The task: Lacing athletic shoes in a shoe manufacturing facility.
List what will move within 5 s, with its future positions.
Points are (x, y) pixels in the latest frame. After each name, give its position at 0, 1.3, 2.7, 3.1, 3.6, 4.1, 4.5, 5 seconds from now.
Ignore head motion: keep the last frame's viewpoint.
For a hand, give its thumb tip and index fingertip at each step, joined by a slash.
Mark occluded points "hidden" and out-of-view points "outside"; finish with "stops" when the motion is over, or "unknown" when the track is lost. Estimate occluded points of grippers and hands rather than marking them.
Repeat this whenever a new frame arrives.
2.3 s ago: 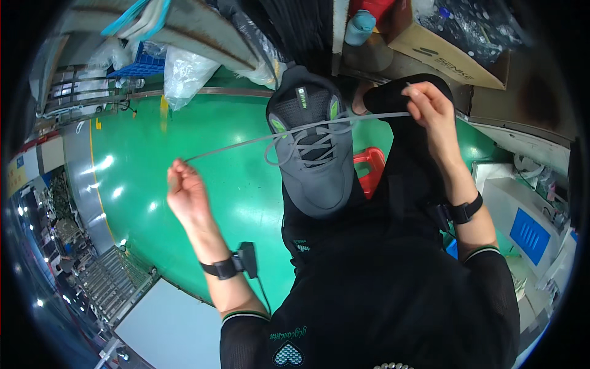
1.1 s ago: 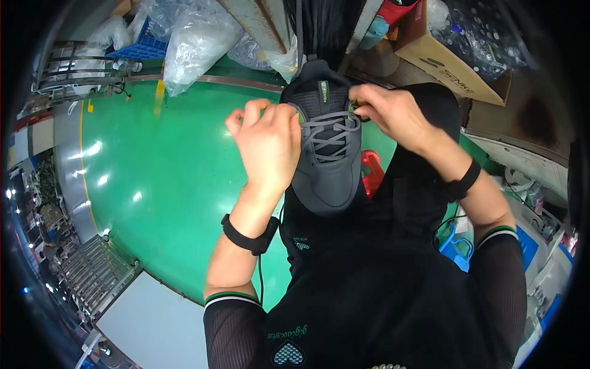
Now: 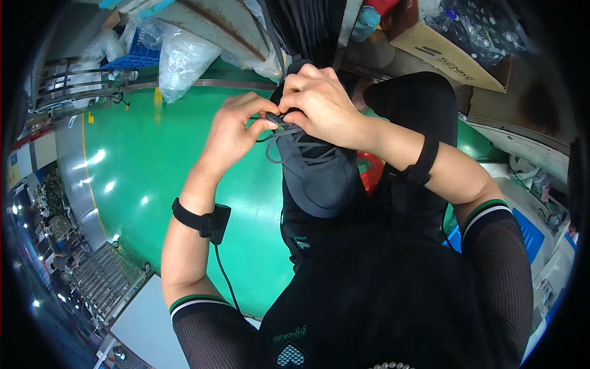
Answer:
gray athletic shoe upper: (316, 152) (311, 122) hidden hidden hidden hidden hidden hidden
gray shoelace: (306, 146) (318, 124) hidden hidden hidden hidden hidden hidden
gray athletic shoe upper: hidden hidden outside (320, 148) (318, 145) stops
gray shoelace: hidden hidden hidden hidden hidden (287, 119) (286, 230) (354, 184)
left hand: (273, 127)/(275, 110) (260, 114)/(283, 103) (335, 250)/(181, 345) (287, 130)/(264, 94) (297, 111)/(271, 102) (242, 227)/(272, 105) (117, 278)/(119, 280) (191, 272)/(189, 271)
right hand: (290, 118)/(287, 112) (350, 88)/(333, 85) (519, 328)/(549, 284) (342, 50)/(325, 56) (310, 88)/(317, 57) (336, 259)/(336, 254) (470, 158)/(460, 160) (492, 97)/(491, 90)

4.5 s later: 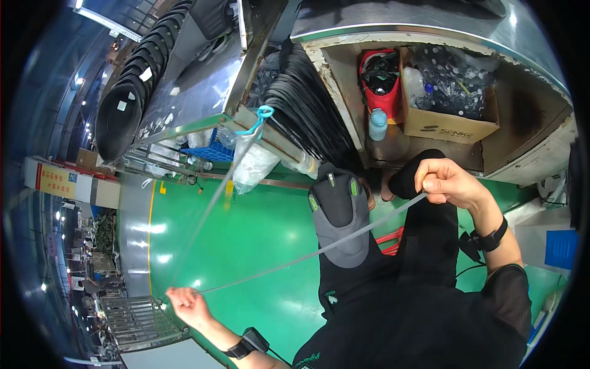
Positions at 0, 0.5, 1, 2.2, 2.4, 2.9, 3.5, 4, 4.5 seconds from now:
gray shoelace: (309, 256) (380, 254) (378, 276) (371, 277) (372, 277) (375, 273) (377, 276) (371, 273) (354, 279)
left hand: (168, 292)/(170, 292) (230, 335)/(229, 333) (257, 280)/(258, 275) (330, 233)/(327, 235) (331, 230)/(328, 233) (327, 231)/(326, 221) (335, 214)/(332, 214) (326, 206)/(324, 207) (313, 237)/(312, 229)
right hand: (419, 186)/(417, 192) (485, 140)/(484, 135) (447, 152)/(440, 147) (361, 222)/(365, 221) (363, 222)/(366, 217) (364, 218)/(359, 209) (360, 206)/(362, 205) (344, 207)/(343, 211) (329, 227)/(327, 229)

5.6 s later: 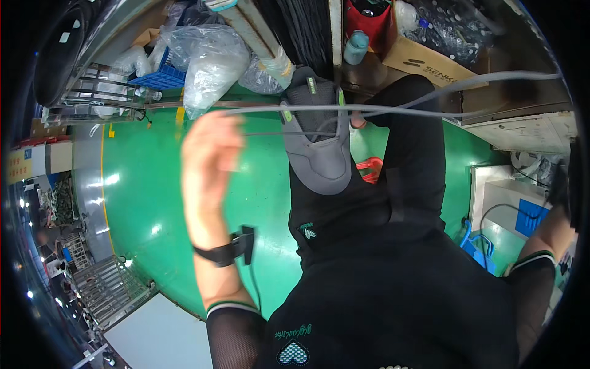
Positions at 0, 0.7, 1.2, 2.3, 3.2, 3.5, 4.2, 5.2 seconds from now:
gray shoelace: (341, 109) (300, 147) (309, 144) (325, 138) (321, 139) (317, 129) (345, 128) (339, 119)
left hand: (234, 139)/(235, 122) (94, 204)/(100, 204) (166, 207)/(165, 204) (297, 142)/(293, 146) (299, 136)/(295, 134) (303, 104)/(307, 110) (329, 127)/(331, 125) (317, 131)/(315, 130)
right hand: (527, 63)/(511, 63) (328, 142)/(338, 140) (340, 121)/(337, 120) (351, 129)/(343, 121) (337, 130)/(340, 127) (315, 102)/(315, 105) (349, 86)/(340, 74) (351, 80)/(345, 91)

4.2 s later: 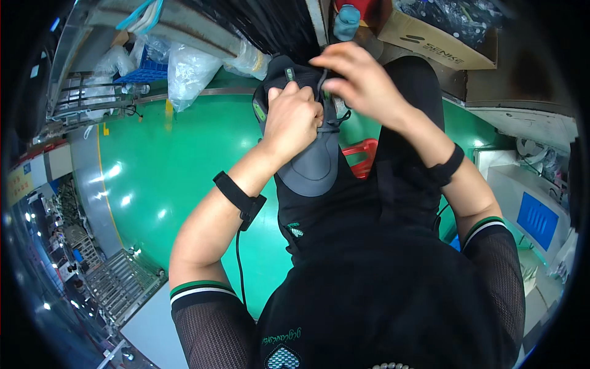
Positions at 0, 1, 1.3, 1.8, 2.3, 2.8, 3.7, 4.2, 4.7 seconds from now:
gray athletic shoe upper: (309, 129) (306, 131) (295, 130) (295, 130) (298, 129) (296, 131) (292, 128) (305, 129) (306, 130)
gray shoelace: (329, 125) (321, 117) (296, 129) (299, 135) (302, 136) (300, 137) (295, 134) (315, 132) (314, 129)
left hand: (312, 122)/(314, 119) (296, 132)/(294, 130) (205, 147)/(210, 142) (244, 133)/(246, 128) (266, 134)/(261, 137) (268, 126)/(263, 131) (273, 105)/(274, 105) (285, 118)/(297, 103) (286, 113)/(286, 105)
right hand: (331, 78)/(320, 64) (334, 69)/(328, 82) (411, 68)/(402, 68) (338, 99)/(335, 101) (334, 114)/(337, 114) (336, 113)/(333, 109) (307, 122)/(314, 119) (303, 188)/(309, 182) (333, 125)/(328, 125)

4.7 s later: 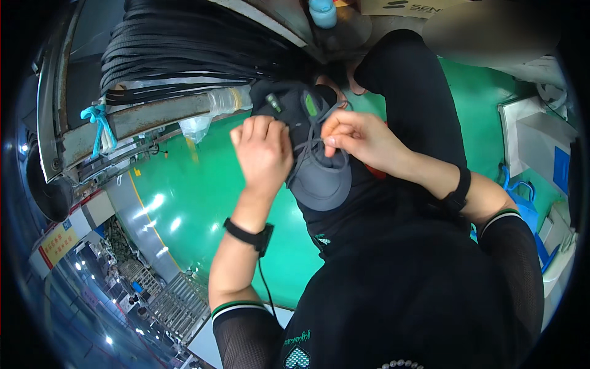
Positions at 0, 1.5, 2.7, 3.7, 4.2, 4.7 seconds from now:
gray shoelace: (315, 146) (310, 148) (301, 146) stops
left hand: (285, 134)/(281, 128) (290, 137)/(282, 136) (280, 149)/(273, 141) (243, 169)/(244, 171) (269, 144)/(264, 145) (268, 142)/(260, 141)
right hand: (331, 138)/(327, 139) (302, 123)/(293, 117) (315, 120)/(311, 114) (315, 109)/(312, 103) (324, 111)/(326, 108) (319, 113)/(315, 110)

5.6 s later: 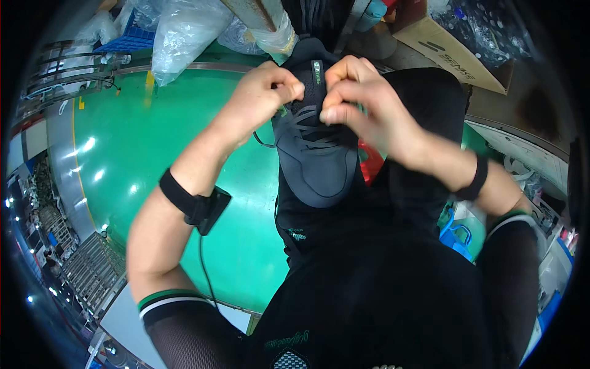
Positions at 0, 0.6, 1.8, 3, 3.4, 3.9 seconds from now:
gray athletic shoe upper: (315, 125) (323, 133) (315, 125) (317, 130) (314, 135) (342, 192)
gray shoelace: (315, 132) (334, 122) (318, 121) (315, 131) (310, 133) hidden
left hand: (295, 97)/(292, 99) (320, 125)/(310, 120) (269, 108)/(267, 107) (279, 104)/(276, 89) (279, 103)/(278, 89) (266, 149)/(307, 122)
right hand: (328, 117)/(333, 112) (417, 46)/(400, 40) (360, 89)/(356, 82) (298, 99)/(301, 99) (300, 96)/(296, 90) (378, 195)/(382, 202)

